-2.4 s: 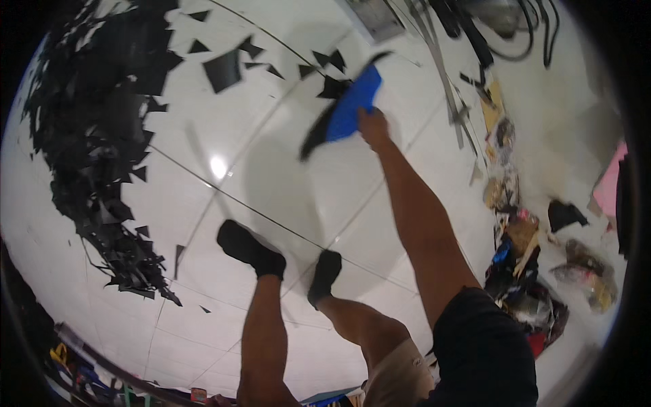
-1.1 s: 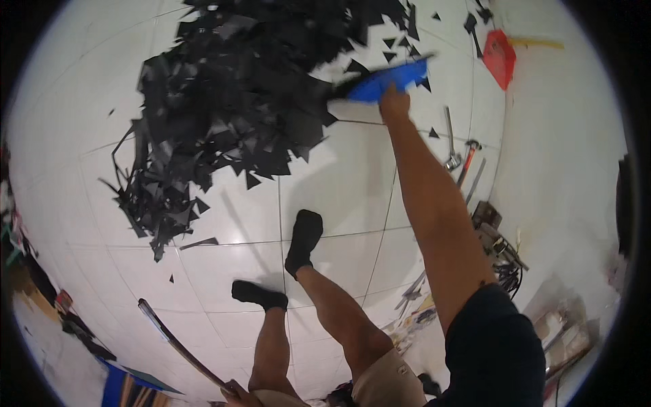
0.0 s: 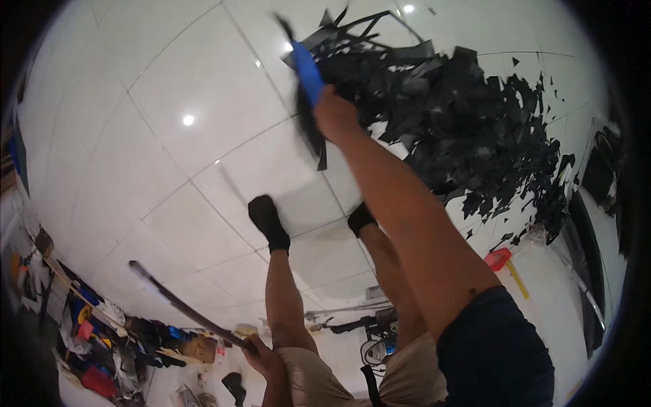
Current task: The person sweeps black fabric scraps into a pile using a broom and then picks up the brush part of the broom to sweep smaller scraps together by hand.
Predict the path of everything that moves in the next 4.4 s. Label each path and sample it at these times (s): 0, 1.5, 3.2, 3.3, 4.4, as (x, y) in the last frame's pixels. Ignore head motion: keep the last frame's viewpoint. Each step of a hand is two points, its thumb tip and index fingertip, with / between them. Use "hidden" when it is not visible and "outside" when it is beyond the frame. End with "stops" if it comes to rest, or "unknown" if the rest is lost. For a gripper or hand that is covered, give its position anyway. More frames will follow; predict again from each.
blue broom head with black bristles: (307, 73) (278, 153) (489, 207) (495, 204) (476, 249)
long brown broom handle: (188, 311) (238, 342) (365, 300) (365, 304) (337, 322)
pile of black fabric scraps: (453, 122) (520, 188) (504, 206) (503, 200) (534, 174)
left hand: (253, 337)/(255, 339) (307, 339)/(302, 339) (368, 329)/(354, 331) (369, 331)/(355, 333) (354, 339)/(343, 341)
right hand: (328, 103)/(335, 98) (300, 193)/(300, 184) (489, 210)/(487, 211) (494, 212)/(492, 212) (473, 264)/(475, 262)

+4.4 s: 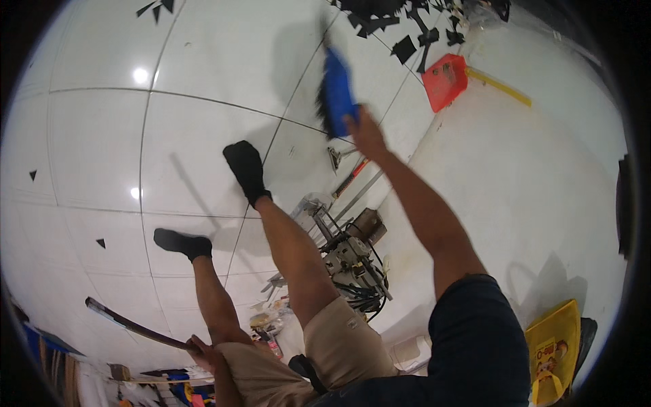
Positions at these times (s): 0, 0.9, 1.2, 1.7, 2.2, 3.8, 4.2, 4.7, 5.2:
blue broom head with black bristles: (336, 92) (305, 109) (111, 244) (99, 210) (47, 213) hidden hidden hidden hidden
long brown broom handle: (142, 331) (144, 347) (163, 378) (183, 372) (161, 346) hidden hidden hidden hidden
left hand: (192, 336)/(194, 339) (190, 341)/(194, 341) (193, 353)/(197, 351) (193, 354)/(199, 352) (175, 346)/(180, 343) (30, 312)/(37, 312) unknown
right hand: (352, 116)/(360, 108) (313, 142)/(319, 132) (146, 242)/(140, 233) (114, 214)/(114, 205) (53, 218)/(50, 203) unknown

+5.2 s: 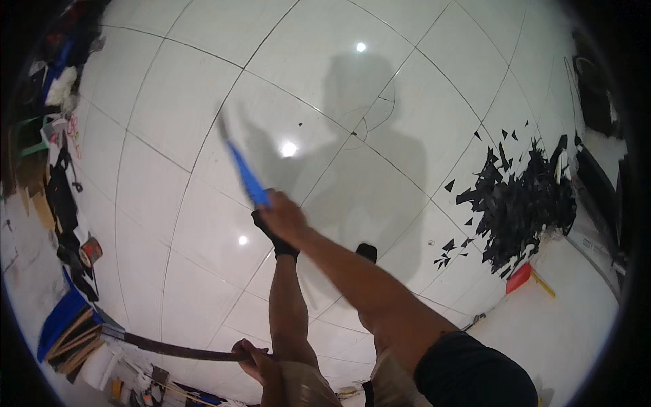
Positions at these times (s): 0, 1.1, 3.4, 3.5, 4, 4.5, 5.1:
blue broom head with black bristles: (247, 176) (201, 71) (514, 223) (500, 238) (416, 203) (533, 207) (484, 142)
long brown broom handle: (173, 350) (127, 280) (414, 99) (486, 79) (551, 26) (527, 26) (505, 11)
pile of black fabric scraps: (521, 206) (521, 206) (515, 206) (526, 220) (526, 220) (541, 210) (532, 209)
left hand: (244, 343)/(247, 342) (202, 286)/(208, 295) (398, 208)/(378, 207) (461, 180)/(444, 174) (521, 78)/(504, 68) (523, 82)/(508, 70) (510, 72)/(496, 63)
right hand: (263, 203)/(269, 196) (218, 86)/(222, 82) (511, 228)/(506, 226) (499, 240)/(492, 240) (419, 194)/(408, 199) (529, 202)/(528, 205) (489, 136)/(481, 143)

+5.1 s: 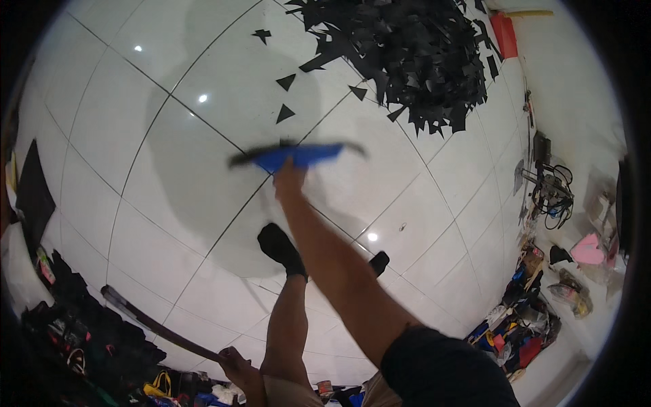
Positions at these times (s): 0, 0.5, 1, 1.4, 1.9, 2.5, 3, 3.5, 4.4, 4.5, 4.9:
blue broom head with black bristles: (295, 157) (314, 100) (340, 23) (442, 6) (424, 182) (443, 86) (446, 11) (383, 116) (444, 92) (458, 125) (462, 55)
long brown broom handle: (163, 331) (191, 314) (229, 335) (257, 263) (122, 78) outside outside outside outside outside outside
pile of black fabric scraps: (412, 56) (412, 56) outside outside outside outside outside stops
left hand: (234, 351)/(233, 352) (239, 348)/(239, 350) (293, 342)/(290, 352) (316, 303)/(307, 316) (297, 217)/(273, 219) (330, 13)/(319, 32) (337, 9)/(325, 17) outside/(344, 15) (376, 14)/(353, 28) (370, 13)/(351, 27) (443, 13)/(434, 23)
right hand: (285, 152)/(296, 154) (325, 120)/(336, 108) (367, 33)/(368, 28) (447, 22)/(451, 22) (428, 186)/(422, 190) (427, 41)/(430, 42) (450, 16)/(444, 19) (380, 120)/(378, 129) (454, 93)/(449, 104) (465, 128)/(459, 137) (462, 55)/(460, 58)

